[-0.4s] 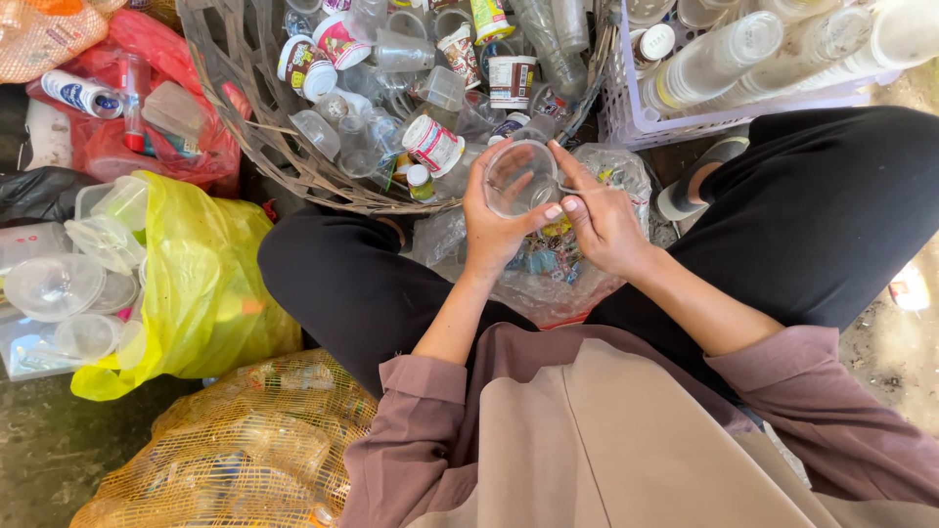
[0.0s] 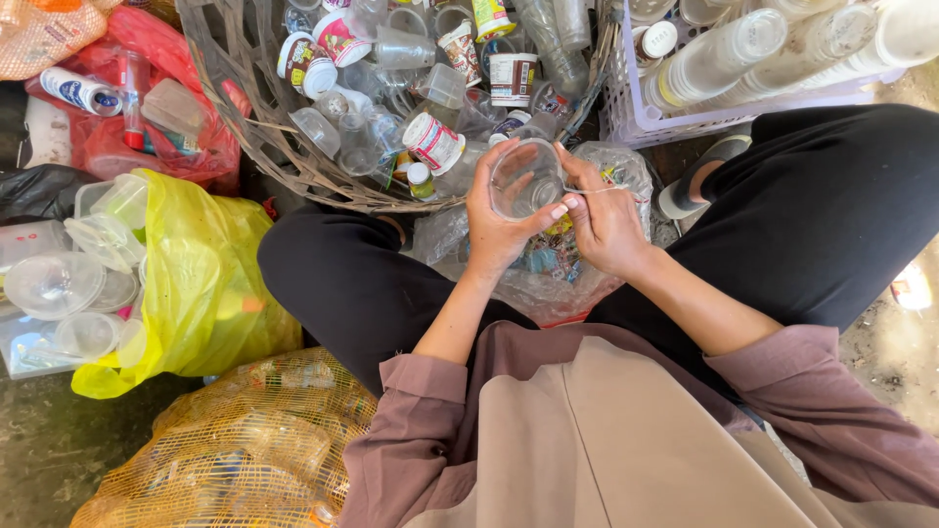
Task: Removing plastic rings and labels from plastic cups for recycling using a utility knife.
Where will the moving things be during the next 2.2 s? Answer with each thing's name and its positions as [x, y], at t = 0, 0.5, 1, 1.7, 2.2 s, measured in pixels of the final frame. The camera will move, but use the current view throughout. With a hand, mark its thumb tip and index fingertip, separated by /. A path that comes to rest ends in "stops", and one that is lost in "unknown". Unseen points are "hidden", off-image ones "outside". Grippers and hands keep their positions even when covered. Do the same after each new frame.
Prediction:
clear plastic cup: [525, 180] [534, 189] [502, 175] [521, 219] [520, 241]
red utility knife: hidden hidden [606, 233] [635, 211] [629, 213]
left hand: [568, 213]/[514, 142] [573, 226]/[526, 148] [549, 204]/[491, 137] [533, 259]/[532, 203] [523, 282]/[535, 239]
right hand: [571, 192]/[557, 149] [577, 181]/[568, 162] [575, 166]/[552, 173] [567, 216]/[570, 197] [558, 243]/[575, 228]

